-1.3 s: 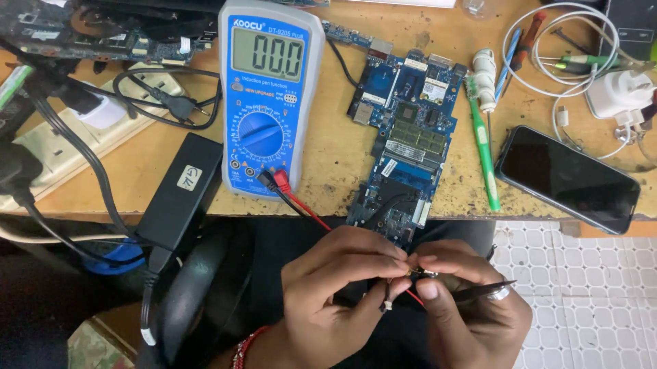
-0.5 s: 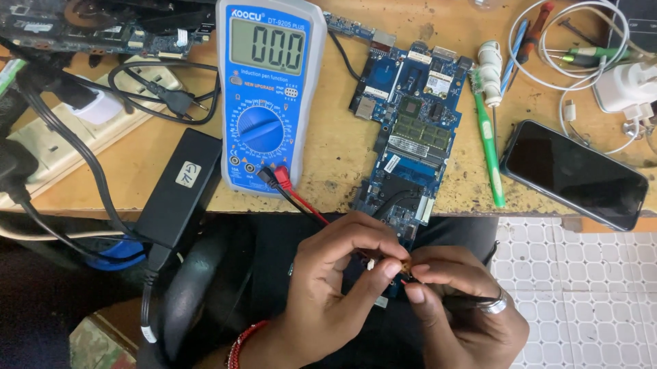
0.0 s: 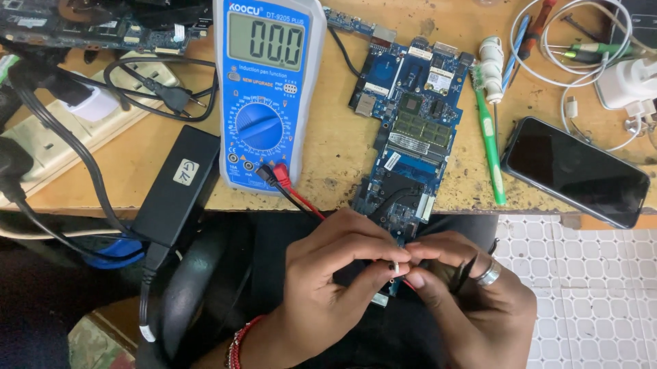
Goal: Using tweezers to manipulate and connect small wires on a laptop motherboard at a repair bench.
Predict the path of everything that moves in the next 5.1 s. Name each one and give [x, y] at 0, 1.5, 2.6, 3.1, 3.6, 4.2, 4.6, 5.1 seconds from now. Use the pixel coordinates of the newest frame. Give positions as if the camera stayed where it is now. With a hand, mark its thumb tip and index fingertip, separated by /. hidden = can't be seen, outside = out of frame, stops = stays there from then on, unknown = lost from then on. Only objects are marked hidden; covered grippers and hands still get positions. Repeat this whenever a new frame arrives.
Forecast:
black metal tweezers: [462, 275] [467, 263] [458, 264] [453, 250] [450, 246] [465, 249] [470, 254] [458, 246]
small power jack cable with white connector: [398, 264] [404, 284] [401, 275] [401, 276] [401, 281] [405, 272] [408, 272] [404, 281]
small piece of amber tape: hidden [418, 278] hidden hidden hidden [415, 260] [418, 260] hidden
left hand: [400, 255]/[403, 253] [412, 270]/[404, 275] [400, 268]/[402, 270] [401, 272]/[403, 272] [401, 274]/[405, 276] [393, 255]/[406, 262] [398, 256]/[412, 253] [402, 271]/[413, 269]
right hand: [408, 268]/[409, 255] [420, 276]/[420, 270] [412, 256]/[401, 263] [416, 256]/[402, 261] [416, 258]/[401, 255] [426, 255]/[411, 250] [431, 256]/[416, 251] [425, 255]/[409, 259]

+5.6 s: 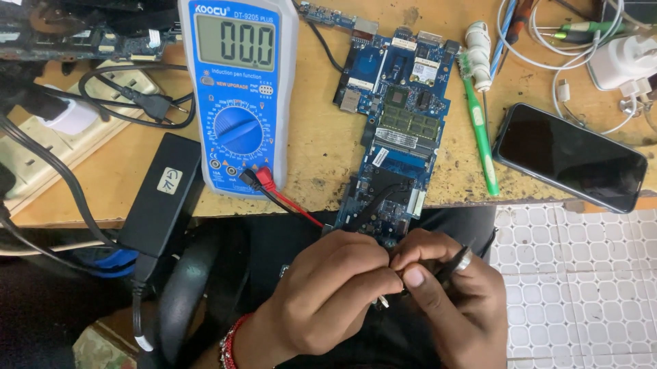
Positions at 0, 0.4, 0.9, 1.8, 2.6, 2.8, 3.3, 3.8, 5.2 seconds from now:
black metal tweezers: [450, 266] [452, 262] [464, 276] [472, 292] [462, 284] [466, 293] [438, 287] [418, 272] [415, 284]
small power jack cable with white connector: [390, 292] [392, 291] [391, 292] [395, 272] [391, 247] [392, 246] [392, 240] [377, 237] [375, 238]
small piece of amber tape: hidden hidden hidden [407, 265] [402, 257] [402, 256] [397, 252] hidden hidden
left hand: [386, 286]/[394, 277] [386, 290]/[395, 279] [405, 275]/[400, 272] [400, 264]/[398, 252] [392, 256]/[392, 247] [391, 254]/[394, 246] [385, 250]/[387, 250] [380, 254]/[375, 255] [374, 252]/[370, 258]
right hand: [410, 267]/[398, 267] [409, 268]/[407, 271] [417, 261]/[409, 260] [428, 265]/[416, 259] [407, 263]/[406, 247] [411, 254]/[406, 252] [408, 251]/[405, 245] [402, 255]/[392, 249] [396, 247]/[391, 241]

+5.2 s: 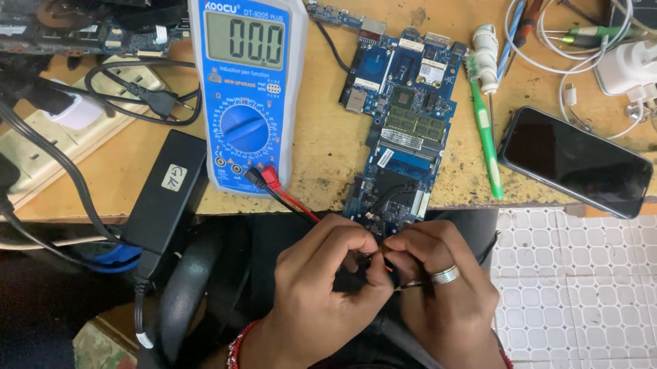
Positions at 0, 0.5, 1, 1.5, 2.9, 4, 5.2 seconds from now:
black metal tweezers: [416, 284] [433, 285] [456, 276] [465, 282] [457, 286] [438, 231] [454, 244]
small power jack cable with white connector: [377, 238] [373, 251] [385, 253] [391, 245] [390, 252] [386, 251] [389, 235]
left hand: [375, 251]/[371, 257] [373, 254]/[369, 259] [389, 257]/[383, 249] [388, 256]/[386, 244] [388, 252]/[387, 250] [381, 256]/[383, 256] [392, 236]/[386, 239]
right hand: [397, 246]/[392, 241] [399, 255]/[398, 247] [401, 253]/[404, 248] [398, 258]/[403, 248] [409, 256]/[401, 253] [402, 246]/[389, 249] [404, 238]/[405, 237]

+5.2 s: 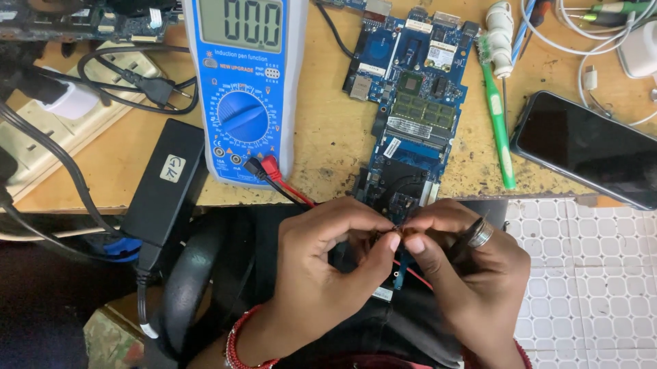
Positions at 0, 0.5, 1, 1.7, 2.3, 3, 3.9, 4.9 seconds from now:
black metal tweezers: [464, 242] [462, 234] [487, 229] [618, 88] [555, 156] [481, 236] [469, 228] [449, 229]
small power jack cable with white connector: [395, 232] [402, 230] [374, 218] [362, 224] [387, 234] [384, 226] [393, 227] [383, 244]
small piece of amber tape: [400, 235] [405, 234] [424, 216] hidden hidden hidden hidden hidden
left hand: [399, 234]/[392, 237] [394, 239]/[389, 243] [371, 220]/[373, 217] [378, 245]/[348, 226] [394, 259]/[364, 236] [380, 240]/[371, 221] [380, 224]/[389, 215] [383, 234]/[383, 235]
right hand: [411, 235]/[412, 234] [411, 231]/[413, 242] [430, 220]/[435, 215] [584, 97]/[566, 76] [417, 226]/[411, 220] [413, 213]/[415, 211] [414, 219]/[404, 236] [390, 230]/[384, 251]

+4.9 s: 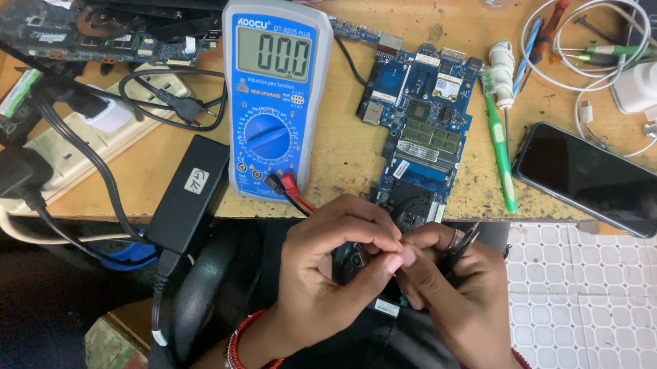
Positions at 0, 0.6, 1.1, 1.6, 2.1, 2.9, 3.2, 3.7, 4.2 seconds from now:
black metal tweezers: [458, 249] [485, 256] [476, 260] [454, 264] [461, 254] [460, 252] [464, 252] [455, 262] [463, 265]
small power jack cable with white connector: [396, 260] [375, 256] [392, 257] [384, 260] [375, 269] [386, 283] [378, 275] [373, 282] [402, 273]
left hand: [398, 250]/[398, 251] [386, 244]/[391, 245] [393, 247]/[396, 244] [397, 252]/[398, 252] [395, 252]/[391, 259] [402, 263]/[402, 258] [403, 261]/[405, 259] [402, 273]/[404, 273] [402, 267]/[395, 271]
right hand: [402, 248]/[396, 267] [426, 244]/[425, 241] [408, 253]/[406, 244] [415, 251]/[408, 256] [418, 244]/[413, 245] [414, 257]/[415, 263] [414, 261]/[416, 264] [408, 264]/[412, 276] [414, 267]/[409, 271]

